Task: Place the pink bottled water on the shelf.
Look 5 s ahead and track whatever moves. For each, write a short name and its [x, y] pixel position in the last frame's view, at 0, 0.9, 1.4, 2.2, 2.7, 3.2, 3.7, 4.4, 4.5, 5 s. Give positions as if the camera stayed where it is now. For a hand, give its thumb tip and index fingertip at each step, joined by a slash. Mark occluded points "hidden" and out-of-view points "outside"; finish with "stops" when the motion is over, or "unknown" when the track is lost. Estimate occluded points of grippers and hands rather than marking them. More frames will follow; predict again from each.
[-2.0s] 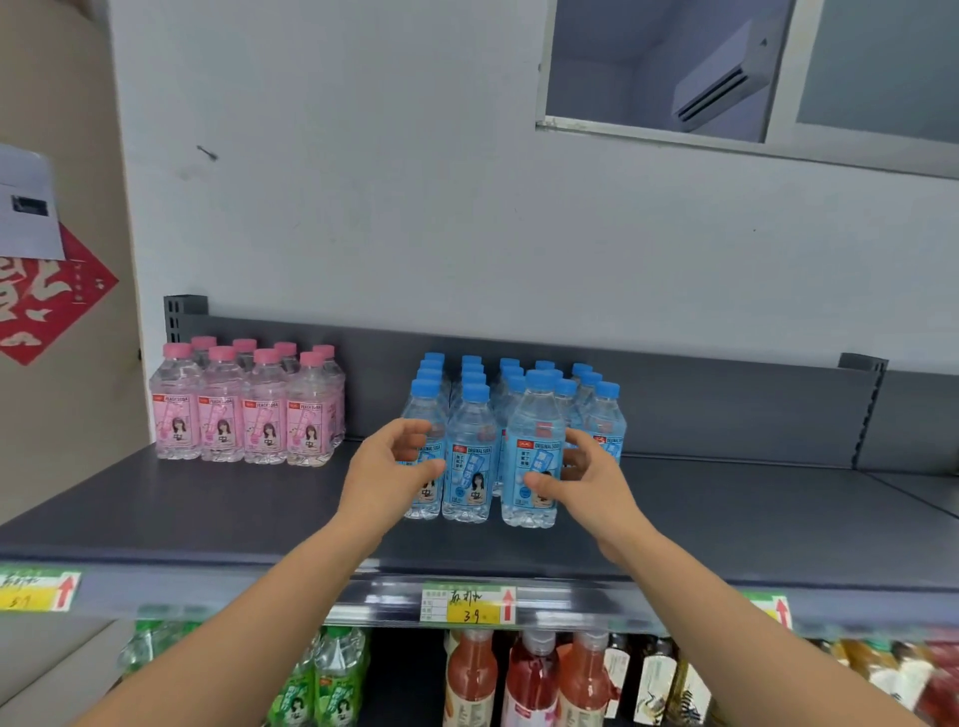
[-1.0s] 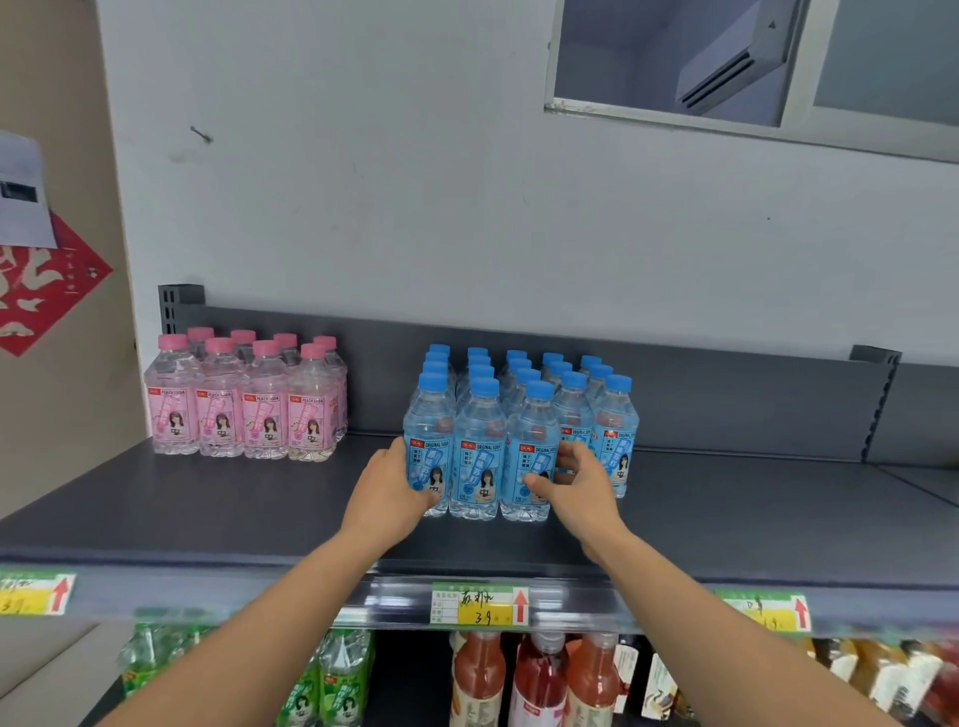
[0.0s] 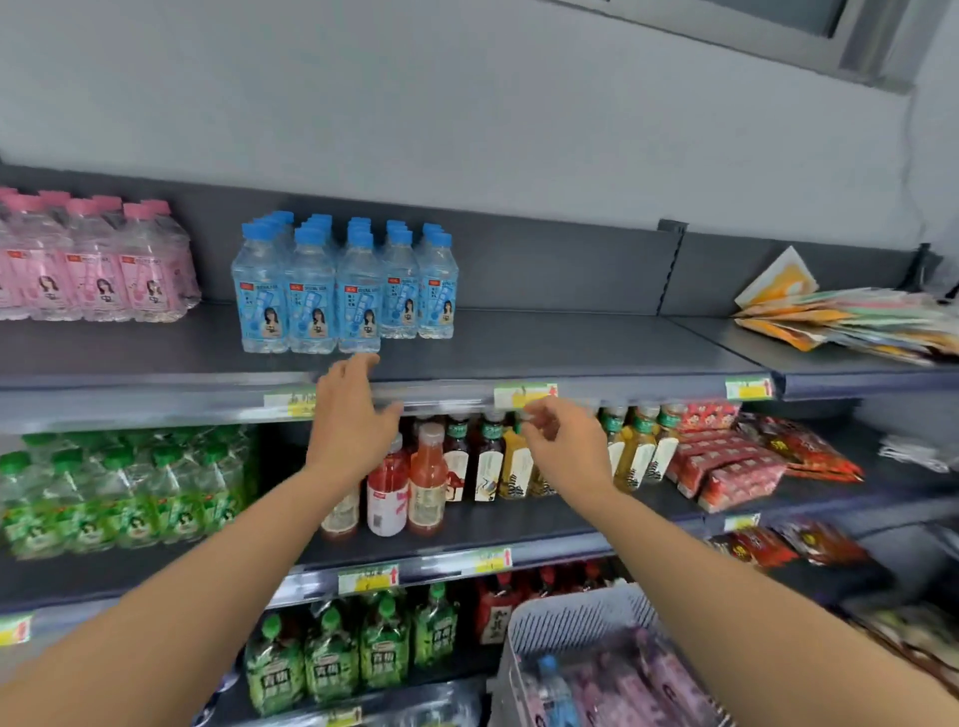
blue-label water bottle: [556, 694] [556, 694] [556, 694] [556, 694] [581, 717] [576, 709] [580, 646] [492, 512] [471, 494] [383, 404]
blue-label water bottle: hidden outside outside outside [621, 721] [619, 721] [623, 632] [547, 507] [530, 490] [454, 388]
left hand: [397, 400]/[373, 355] [570, 680]/[566, 661] [574, 718]/[568, 688] [579, 715]/[559, 682] [575, 721]/[577, 711] [580, 720]/[577, 698] [590, 653]/[563, 622] [495, 518]/[480, 477] [475, 503]/[463, 460] [390, 416]/[376, 368]
right hand: [526, 421]/[525, 410] [655, 712]/[648, 713] outside outside [608, 670]/[612, 661] outside/[621, 693] [613, 626]/[622, 619] [544, 503]/[553, 479] [530, 484]/[539, 458] [454, 380]/[464, 355]

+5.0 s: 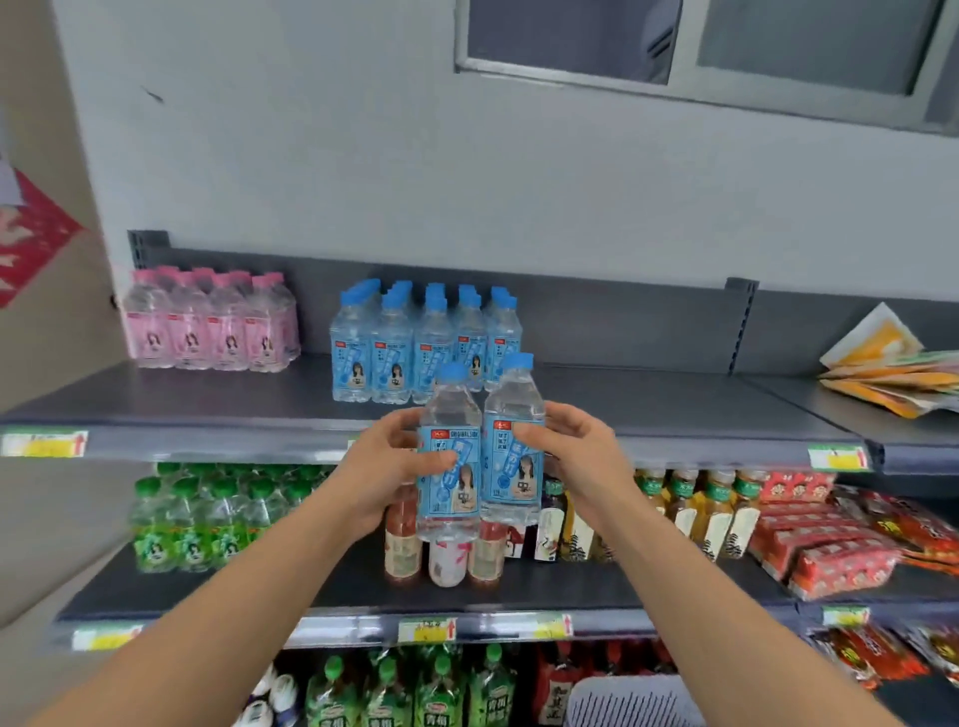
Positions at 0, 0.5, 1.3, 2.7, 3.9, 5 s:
blue-label water bottle: [450, 453] [401, 366] [405, 365] [511, 359] stops
blue-label water bottle: [514, 441] [484, 351] [469, 354] stops
left hand: [455, 463]/[444, 419] [413, 371]/[398, 341] [409, 371]/[401, 335] [376, 366]/[324, 312] [406, 374]/[369, 337] outside
right hand: [514, 433]/[524, 410] [480, 346]/[499, 329] [474, 352]/[489, 334] [512, 373]/[533, 337] [558, 386]/[560, 373] outside

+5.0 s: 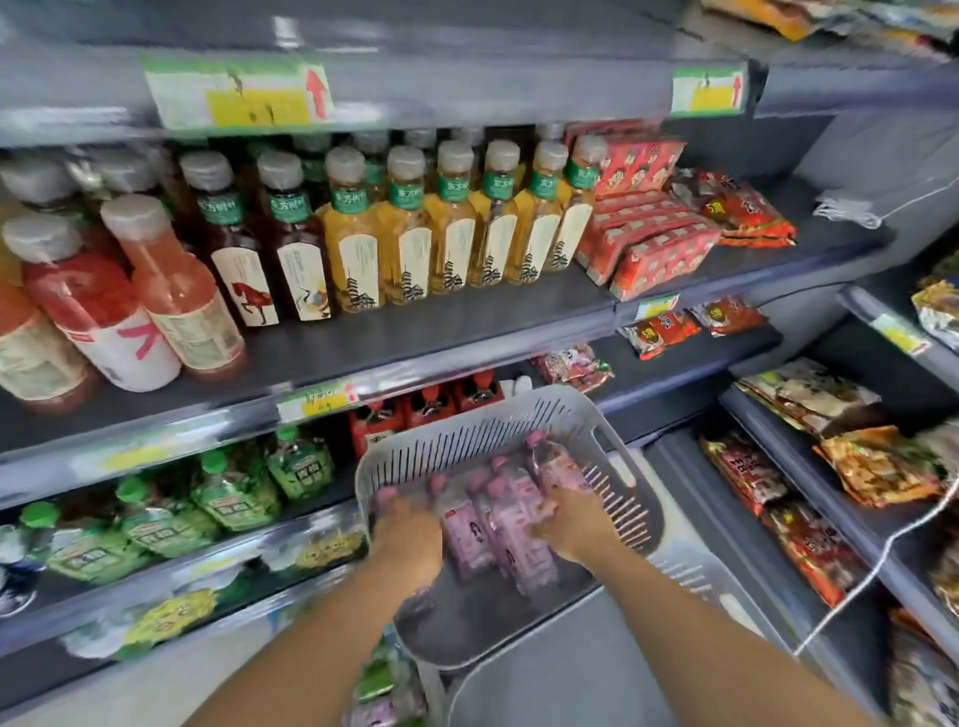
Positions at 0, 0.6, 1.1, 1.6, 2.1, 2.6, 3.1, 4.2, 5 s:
pink-label water bottle: hidden [442, 534] [454, 536] [446, 481] [266, 494] outside hidden hidden hidden
pink-label water bottle: [518, 540] [513, 534] [507, 529] [494, 469] [368, 466] outside hidden hidden hidden
left hand: [416, 542]/[415, 526] [437, 563]/[411, 515] [469, 568]/[436, 533] [468, 510]/[440, 483] [304, 531]/[267, 477] outside unknown
right hand: [522, 529]/[545, 510] [503, 569]/[534, 530] [498, 560]/[519, 535] [477, 511]/[488, 469] [342, 534]/[380, 450] outside unknown

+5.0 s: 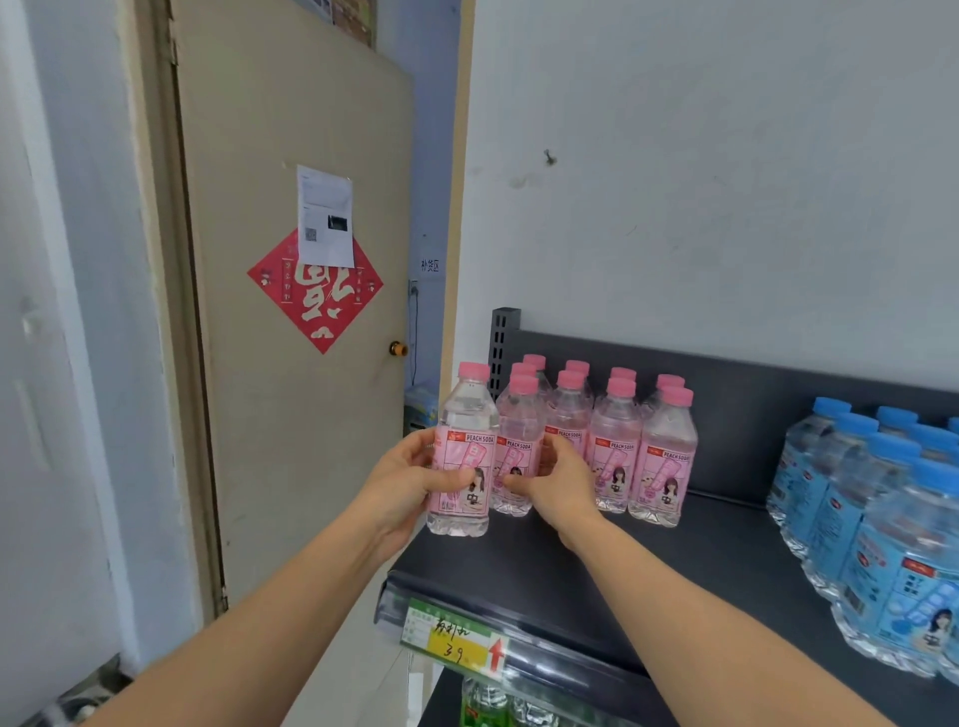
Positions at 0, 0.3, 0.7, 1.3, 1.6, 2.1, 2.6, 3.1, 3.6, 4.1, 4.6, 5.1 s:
pink-label water bottle: [465, 451] [476, 456] [518, 455] [567, 466] [560, 456] [557, 455] [557, 454] [559, 453] [559, 453] [559, 453] hidden hidden
left hand: [473, 484]/[465, 439] [484, 490]/[476, 442] [528, 495]/[517, 440] [510, 488]/[476, 437] [518, 489]/[485, 425] [516, 487]/[516, 444] [515, 488]/[505, 438] [526, 518]/[517, 499] outside/[748, 642] outside unknown
right hand: [495, 479]/[528, 441] [504, 463]/[539, 449] [523, 446]/[540, 427] [566, 460]/[593, 440] [559, 449]/[588, 431] [548, 479]/[579, 448] [554, 500]/[585, 452] [668, 582]/[680, 548] outside outside unknown

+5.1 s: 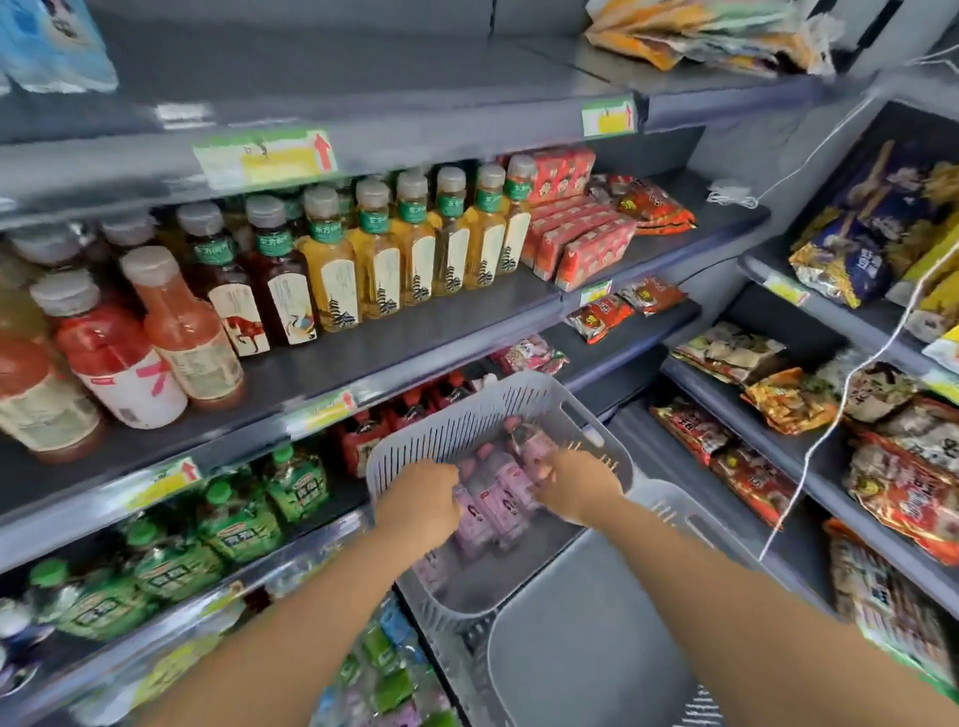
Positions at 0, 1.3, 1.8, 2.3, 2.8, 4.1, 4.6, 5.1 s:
pink-label water bottle: [468, 517] [457, 515] [459, 497] [435, 462] [222, 540] hidden hidden hidden
pink-label water bottle: [493, 502] [489, 503] [494, 499] [482, 456] [330, 486] hidden hidden outside
left hand: [456, 498]/[452, 490] [482, 518]/[459, 533] [481, 508]/[462, 517] [461, 490]/[451, 474] [271, 582]/[242, 545] unknown
right hand: [539, 486]/[537, 472] [487, 514]/[501, 513] [487, 505]/[501, 507] [473, 483]/[485, 460] [309, 530]/[344, 472] unknown

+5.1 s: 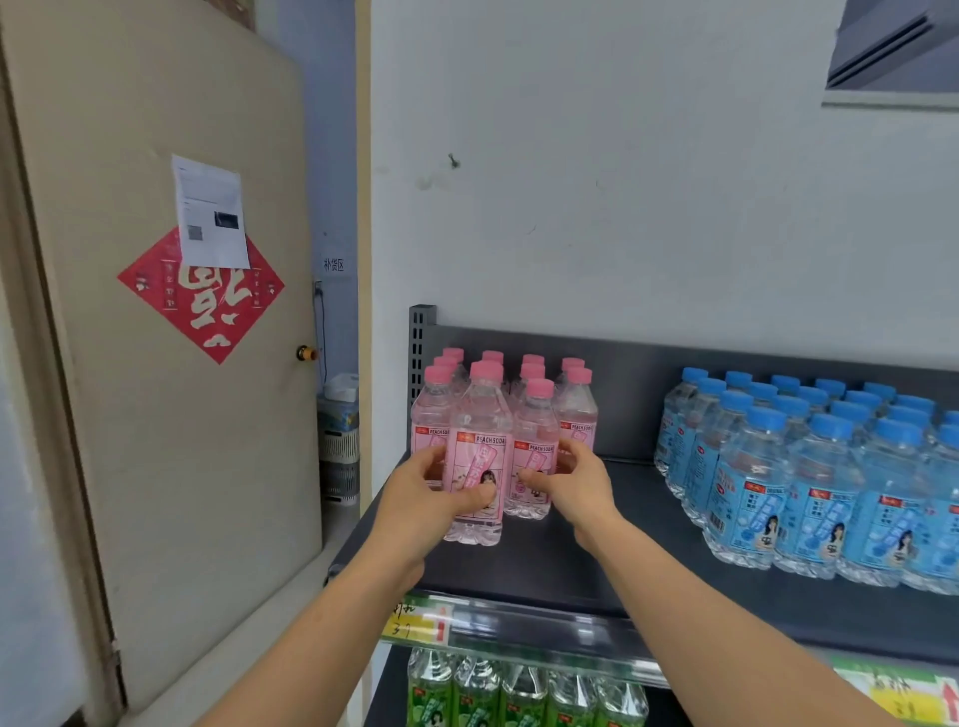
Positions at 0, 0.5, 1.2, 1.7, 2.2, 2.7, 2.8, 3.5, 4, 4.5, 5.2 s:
pink-label water bottle: [478, 454] [487, 462] [590, 450] [578, 448] [576, 447] [576, 444] [576, 444] [576, 444] [576, 444] hidden hidden
left hand: [495, 492]/[466, 448] [503, 497]/[474, 454] [507, 473]/[470, 415] [468, 469]/[423, 426] [455, 460]/[425, 439] [455, 500]/[423, 467] [456, 507]/[424, 473] [770, 689]/[738, 636] outside outside outside
right hand: [519, 477]/[541, 442] [525, 447]/[556, 440] [579, 451]/[601, 425] [568, 449]/[594, 432] [561, 469]/[582, 436] [578, 499]/[612, 470] [589, 511]/[614, 483] outside outside outside outside

